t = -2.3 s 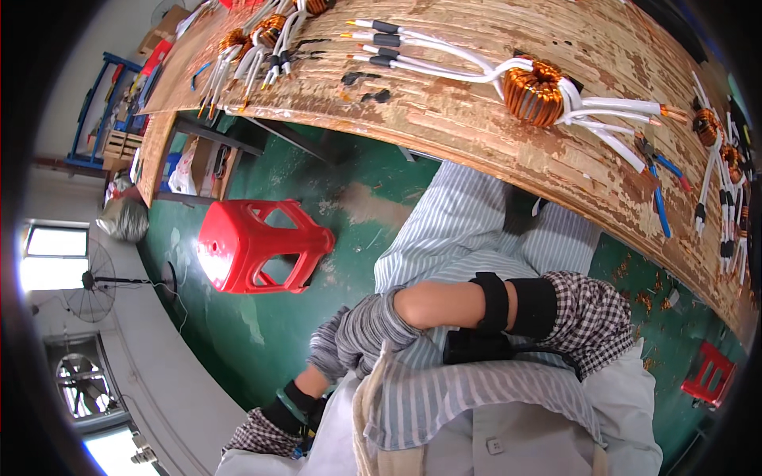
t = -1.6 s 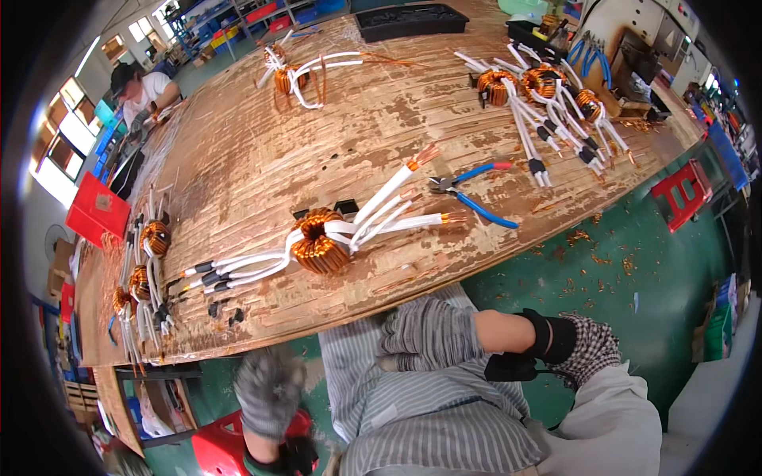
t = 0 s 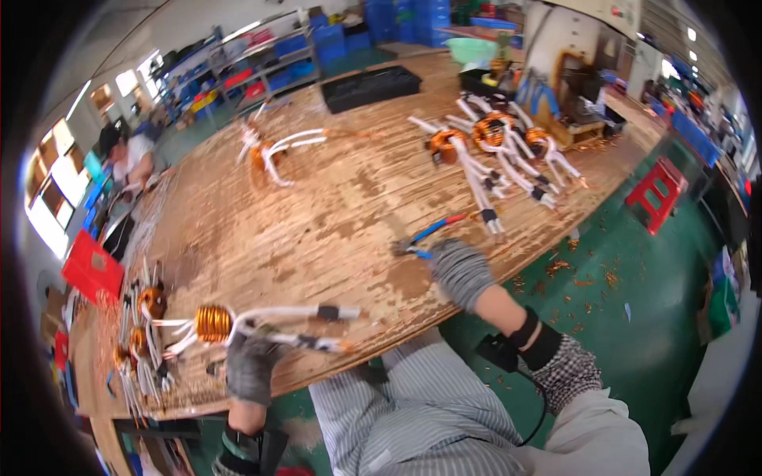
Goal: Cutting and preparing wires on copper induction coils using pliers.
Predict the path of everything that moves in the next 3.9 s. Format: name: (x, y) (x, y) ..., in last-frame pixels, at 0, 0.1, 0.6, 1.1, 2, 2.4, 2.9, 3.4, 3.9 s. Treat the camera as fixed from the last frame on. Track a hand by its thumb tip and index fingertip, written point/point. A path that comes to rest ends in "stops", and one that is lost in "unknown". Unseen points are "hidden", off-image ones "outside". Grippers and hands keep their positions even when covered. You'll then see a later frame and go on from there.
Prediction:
copper coil with white leads: (213, 322) (229, 307) (239, 311) (278, 329) (265, 328) (265, 325) (266, 326) (263, 325) (258, 325)
blue-handled cutting pliers with red tip: (421, 243) (436, 230) (469, 206) (449, 206) (441, 270) (426, 257) (419, 251) (415, 254) (414, 278)
left hand: (263, 330)/(254, 316) (268, 326)/(266, 312) (259, 332)/(233, 290) (294, 357)/(275, 308) (367, 266)/(366, 244) (373, 259)/(373, 237) (376, 259)/(377, 243) (363, 273)/(370, 255) (360, 270)/(373, 264)
right hand: (435, 266)/(439, 256) (450, 246)/(453, 238) (478, 213)/(482, 211) (445, 220)/(452, 213) (447, 283)/(452, 253) (433, 281)/(442, 239) (430, 272)/(437, 228) (419, 268)/(411, 216) (419, 293)/(408, 301)

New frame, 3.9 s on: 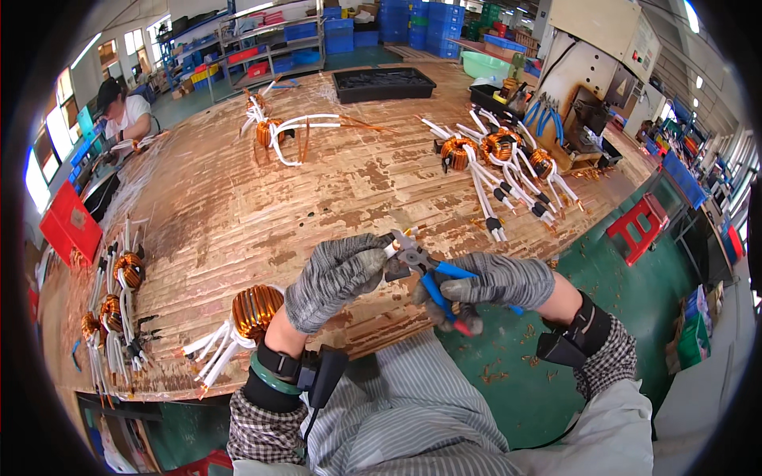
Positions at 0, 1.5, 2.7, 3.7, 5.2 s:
copper coil with white leads: (256, 312) (278, 311) (315, 285) (271, 310) (258, 311)
blue-handled cutting pliers with red tip: (431, 274) (448, 287) hidden (442, 304) (440, 240)
left hand: (380, 260)/(390, 256) (406, 248)/(410, 229) (444, 264)/(439, 255) (399, 287)/(404, 278) (385, 252)/(386, 232)
right hand: (443, 287)/(423, 297) (442, 308)/(451, 283) (481, 312)/(469, 280) (447, 319)/(429, 320) (439, 244)/(424, 250)

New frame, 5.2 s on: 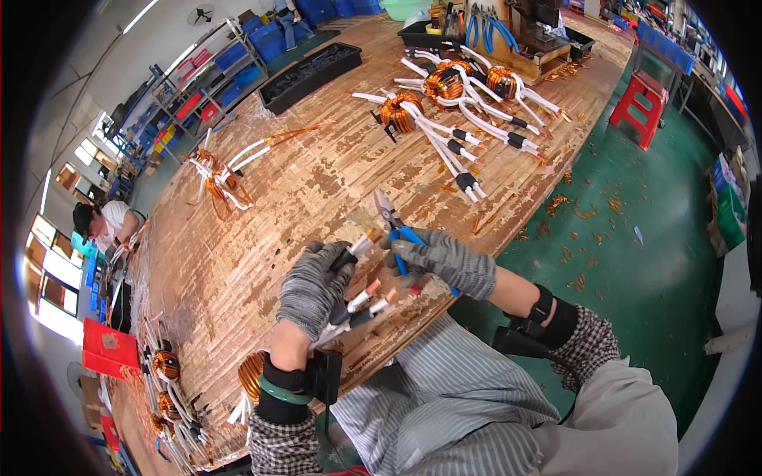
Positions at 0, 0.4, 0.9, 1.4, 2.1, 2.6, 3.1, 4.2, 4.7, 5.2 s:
copper coil with white leads: (254, 376) (254, 370) (257, 371) (246, 371) (253, 375) (250, 365) (252, 355) (252, 366) (253, 363) (232, 355)
blue-handled cutting pliers with red tip: (400, 234) (391, 235) (384, 226) (383, 217) (400, 211) (435, 206) (434, 246) (376, 222) (370, 227) (366, 215)
left hand: (349, 268)/(343, 246) (334, 252)/(330, 231) (339, 246)/(339, 230) (327, 244)/(340, 250) (341, 246)/(345, 234) (345, 230)/(351, 210) (347, 234)/(343, 208) (326, 232)/(332, 228) (326, 234)/(328, 228) (318, 236)/(323, 254)
right hand: (397, 242)/(390, 249) (395, 255)/(405, 221) (389, 237)/(399, 197) (382, 232)/(365, 183) (394, 228)/(391, 210) (429, 218)/(431, 228) (431, 259)/(433, 265) (381, 238)/(379, 208) (369, 249)/(375, 238) (369, 222)/(341, 180)

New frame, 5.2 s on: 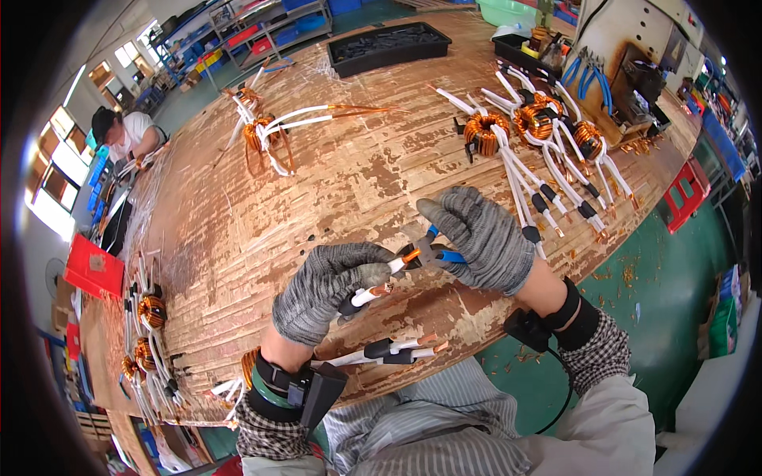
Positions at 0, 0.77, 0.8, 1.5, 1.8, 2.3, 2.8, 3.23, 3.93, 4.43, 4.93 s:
copper coil with white leads: (251, 369) (260, 370) (259, 370) (258, 367) (267, 364) (278, 360) (260, 371) (541, 131) (550, 136) stops
blue-handled cutting pliers with red tip: (433, 246) (448, 251) (451, 237) (452, 244) stops
left hand: (385, 266)/(382, 283) (395, 261)/(401, 242) (392, 261)/(399, 241) (412, 250)/(417, 235) (258, 205)/(266, 176) (299, 373)/(272, 319) (270, 392)/(247, 363) (331, 383)/(317, 367) outside outside outside
right hand: (434, 254)/(423, 202) (441, 261)/(438, 241) (441, 255)/(436, 240) (438, 390)/(416, 369) (364, 322)/(339, 291) (369, 311)/(368, 295) (370, 330)/(363, 310) (601, 201)/(589, 187) (592, 349)/(588, 346) outside outside

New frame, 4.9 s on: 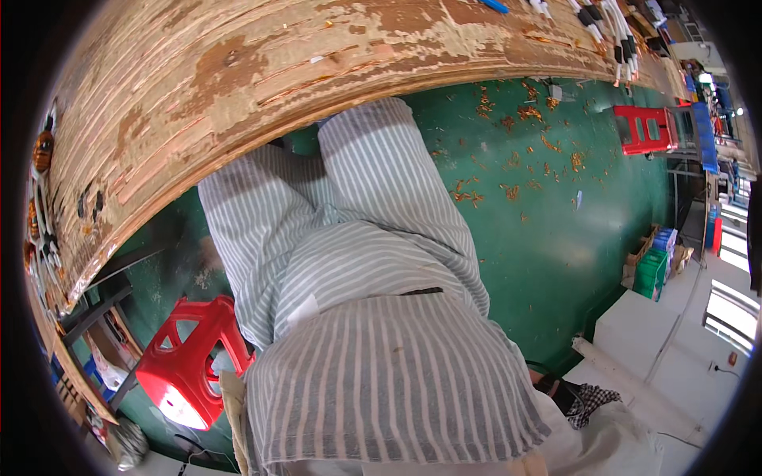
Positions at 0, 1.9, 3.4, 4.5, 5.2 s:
copper coil with white leads: hidden hidden hidden (41, 228) (69, 120)
left hand: (324, 360)/(328, 353) (392, 400)/(399, 398) (54, 229)/(40, 231) (53, 258)/(44, 265) unknown
right hand: (522, 409)/(519, 404) outside (499, 211)/(494, 208) (535, 71)/(534, 40) (515, 47)/(519, 22)

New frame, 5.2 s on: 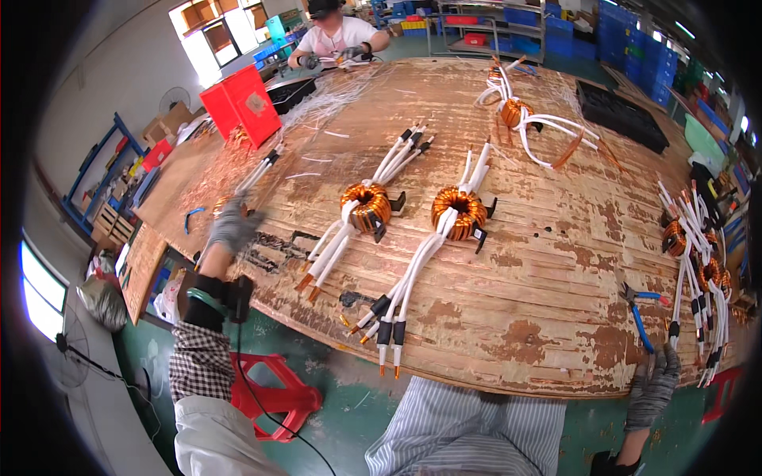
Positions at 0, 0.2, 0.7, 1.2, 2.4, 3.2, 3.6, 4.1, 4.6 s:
blue-handled cutting pliers with red tip: (637, 305) (637, 305) (637, 305) (638, 305) (639, 319) (661, 335) (675, 349) (624, 348) (627, 337)
copper coil with white leads: (458, 213) (458, 213) (458, 213) (458, 213) (449, 316) (528, 321) (505, 305) stops
copper coil with white leads: (226, 209) (213, 220) (287, 183) (346, 193) stops
left hand: (254, 225)/(245, 202) (222, 250)/(207, 245) (272, 225)/(267, 210) (415, 268)/(405, 223) (446, 325)/(460, 297) (542, 345)/(558, 289) (587, 329)/(595, 319) (605, 324)/(605, 309) (607, 326)/(610, 309)
right hand: (646, 363)/(656, 345) (648, 367)/(660, 349) (641, 358)/(652, 348) (631, 336)/(644, 321) (630, 338)/(625, 330) (642, 341)/(642, 331) (661, 352)/(653, 344) (614, 371)/(638, 346) (618, 359)/(646, 333)

